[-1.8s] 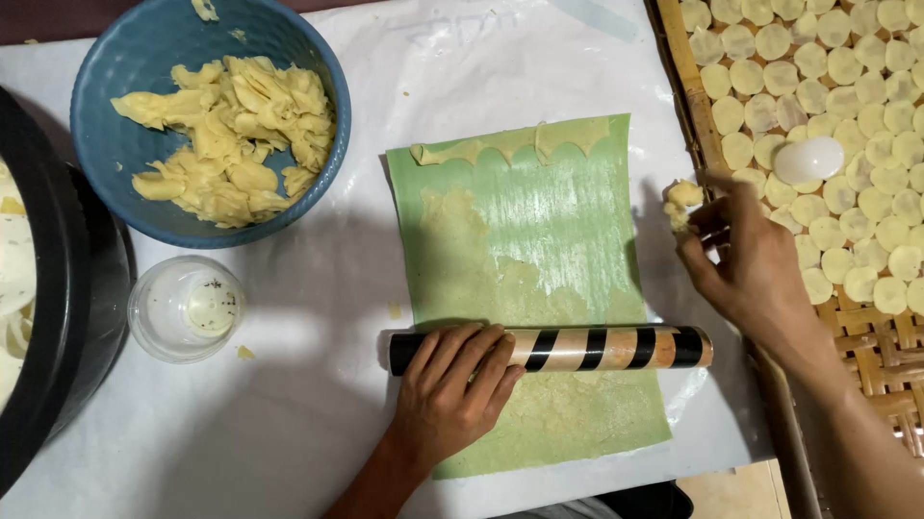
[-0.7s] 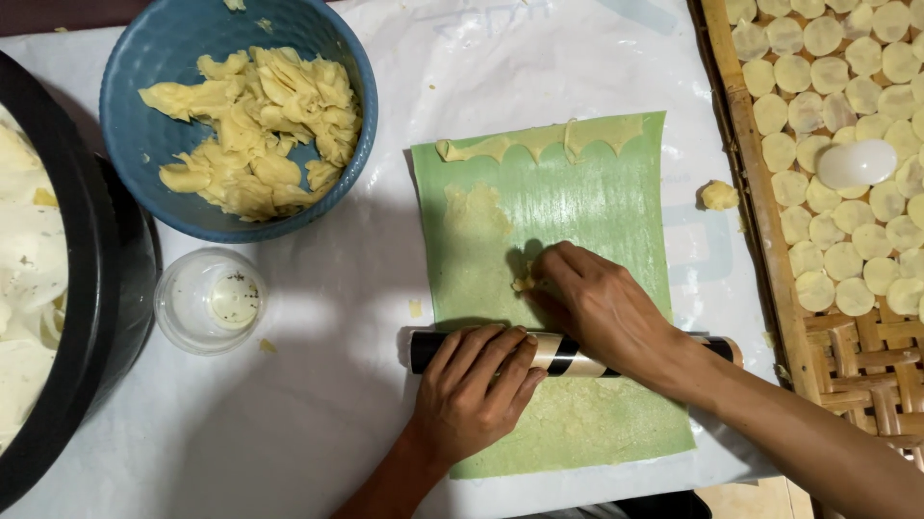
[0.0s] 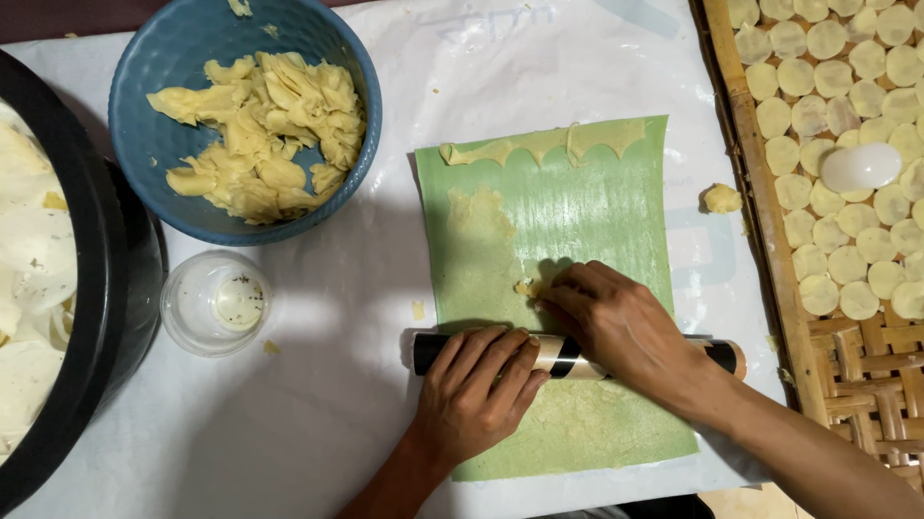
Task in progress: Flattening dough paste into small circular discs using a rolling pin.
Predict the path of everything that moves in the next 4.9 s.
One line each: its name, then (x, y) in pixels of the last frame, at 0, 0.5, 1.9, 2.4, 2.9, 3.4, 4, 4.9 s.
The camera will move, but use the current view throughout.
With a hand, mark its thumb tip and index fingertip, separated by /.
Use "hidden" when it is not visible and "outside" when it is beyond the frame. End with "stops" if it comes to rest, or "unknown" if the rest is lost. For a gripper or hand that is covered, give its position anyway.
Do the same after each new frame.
black-striped rolling pin: (579, 358) (579, 360) (577, 320) (590, 254) (576, 272) (570, 340) (563, 271) (568, 322)
left hand: (547, 366)/(535, 345) (522, 374)/(515, 328) (514, 331)/(512, 298) (532, 243)/(517, 185) (512, 273)/(517, 256) (479, 367)/(503, 333) (522, 235)/(483, 163) (495, 283)/(457, 218)
right hand: (564, 309)/(540, 291) (576, 355)/(583, 319) (592, 335)/(587, 289) (585, 261)/(606, 195) (587, 161)/(589, 92) (536, 299)/(514, 218) (544, 225)/(547, 154) (552, 290)/(560, 217)

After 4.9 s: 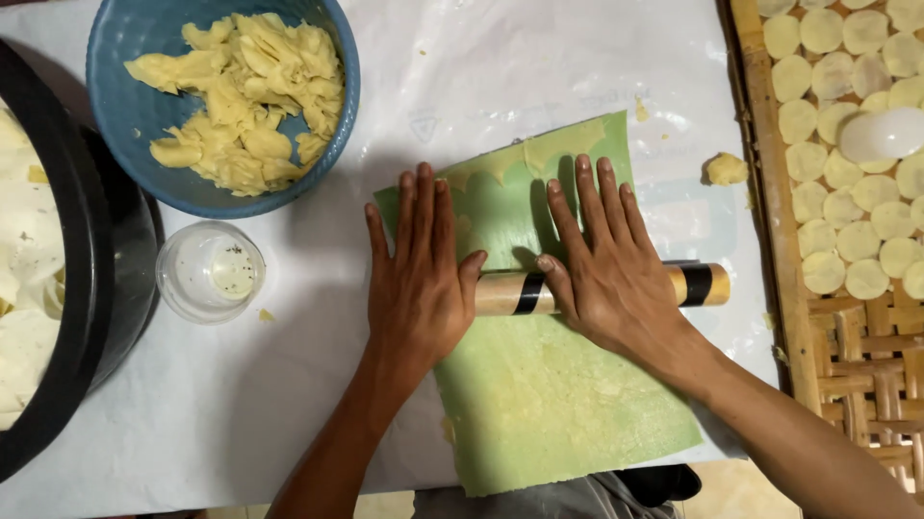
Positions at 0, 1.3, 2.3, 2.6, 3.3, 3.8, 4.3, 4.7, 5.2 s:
black-striped rolling pin: (556, 291) (556, 265) (572, 354) (556, 353) (563, 365) (571, 364) (574, 373) (561, 335) (569, 321)
yellow dough lump: (726, 170) (726, 170) (703, 164) (594, 245) (552, 285) (564, 280) (559, 284) (556, 265) (556, 265)
left hand: (484, 250)/(444, 182) (488, 208)/(448, 141) (531, 373)/(515, 352) (538, 358)/(530, 333) (544, 357)/(538, 337) (549, 361)/(544, 339) (542, 379)/(544, 351) (531, 338)/(542, 309) (530, 348)/(542, 312)
right hand: (540, 258)/(550, 181) (538, 196)/(567, 116) (718, 171)/(714, 150) (618, 248)/(611, 244) (583, 299)/(557, 269) (562, 324)/(538, 282) (581, 326)/(563, 302) (619, 317)/(621, 286) (583, 341)/(604, 268)

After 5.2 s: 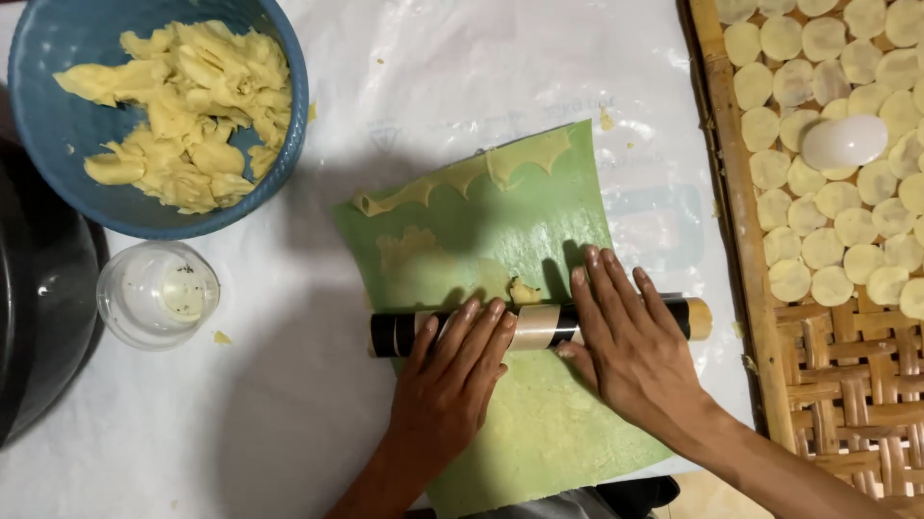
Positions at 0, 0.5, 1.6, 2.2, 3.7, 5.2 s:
black-striped rolling pin: (540, 326) (536, 317) (528, 295) (535, 328) (538, 235) (542, 140)
left hand: (500, 356)/(512, 318) (508, 325)/(500, 278) (523, 278)/(487, 202) (499, 372)/(491, 331) (523, 257)/(490, 184) (482, 174)/(492, 114)
right hand: (554, 345)/(574, 270) (555, 333)/(574, 250) (562, 270)/(579, 198) (575, 347)/(603, 289) (571, 170)/(598, 94) (612, 74)/(608, 18)

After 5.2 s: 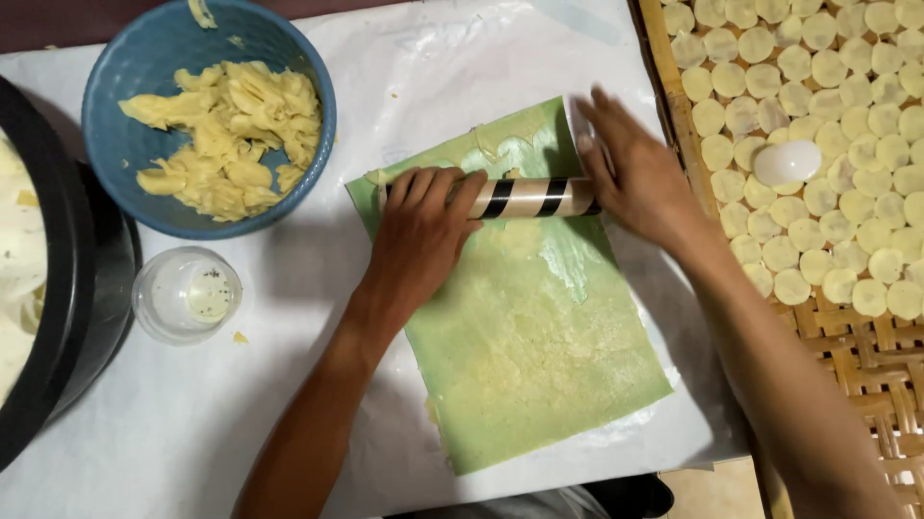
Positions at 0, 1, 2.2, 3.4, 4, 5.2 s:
black-striped rolling pin: (527, 198) (533, 93) (516, 212) (523, 280) (521, 277) (517, 222)
yellow dough lump: (514, 300) (514, 300) (507, 274) (485, 211) stops
left hand: (477, 225)/(485, 176) (473, 190)/(457, 171) (458, 312)/(427, 270) (470, 301)/(467, 275) (484, 283)/(447, 223) (482, 219)/(454, 162)
right hand: (579, 146)/(574, 106) (582, 150)/(573, 135) (509, 306)/(499, 298) (528, 286)/(535, 220) (520, 257)/(529, 188) (521, 208)/(523, 145)

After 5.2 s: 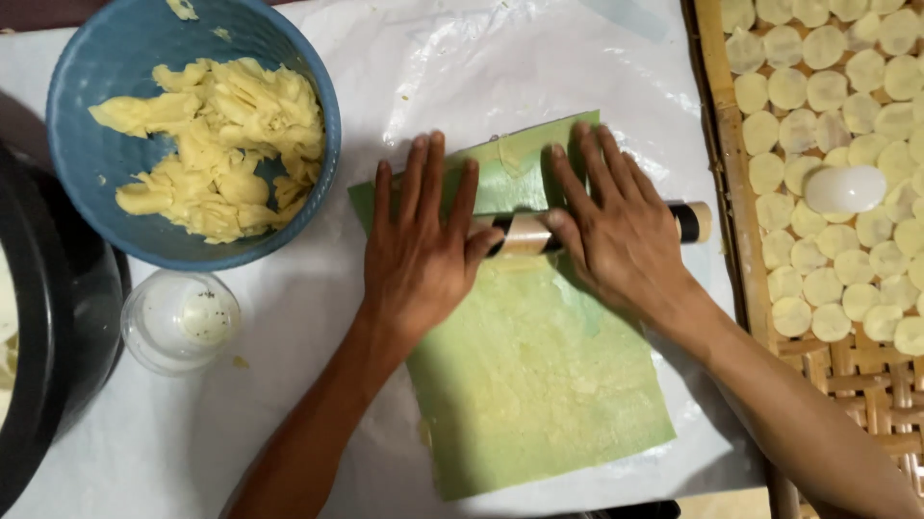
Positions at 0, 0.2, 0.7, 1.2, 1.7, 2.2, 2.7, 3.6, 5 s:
black-striped rolling pin: (541, 232) (546, 228) (537, 293) (538, 277) (534, 243) (542, 255) (547, 263) (540, 219) (541, 215)
left hand: (503, 229)/(472, 160) (489, 258)/(482, 206) (482, 322)/(474, 264) (493, 284)/(460, 219) (500, 191)/(468, 114) (501, 232)/(473, 167) (513, 271)/(485, 208) (517, 181)/(479, 107) (489, 248)/(479, 195)
right hand: (548, 218)/(552, 144) (557, 202)/(577, 125) (559, 308)/(573, 243) (558, 277)/(581, 203) (561, 182)/(595, 108) (565, 225)/(581, 157) (574, 256)/(588, 189) (556, 154)/(584, 76) (561, 127)/(578, 161)

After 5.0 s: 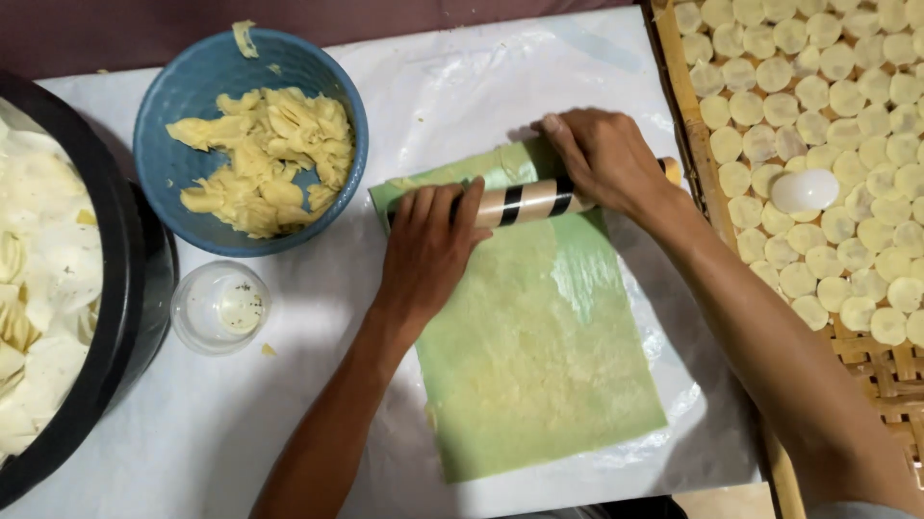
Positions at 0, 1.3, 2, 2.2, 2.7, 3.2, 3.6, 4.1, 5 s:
black-striped rolling pin: (534, 199) (537, 169) (547, 165) (502, 101) (459, 195) (439, 229) (429, 187) (424, 198) (437, 199)
yellow dough clump: hidden hidden hidden hidden hidden hidden hidden (266, 140) (284, 118)
left hand: (492, 230)/(481, 179) (506, 134)/(469, 72) (494, 202)/(483, 151) (467, 205)/(427, 143) (427, 309)/(383, 254) (409, 308)/(378, 276) (405, 253)/(373, 233) (400, 252)/(378, 237) (407, 251)/(379, 223)
right hand: (547, 125)/(565, 156) (561, 90)/(568, 59) (625, 197)/(635, 168) (601, 179)/(622, 144) (615, 104)/(603, 93) (578, 115)/(563, 102) (303, 181)/(319, 161) (266, 166)/(271, 149) (275, 119)/(271, 114)

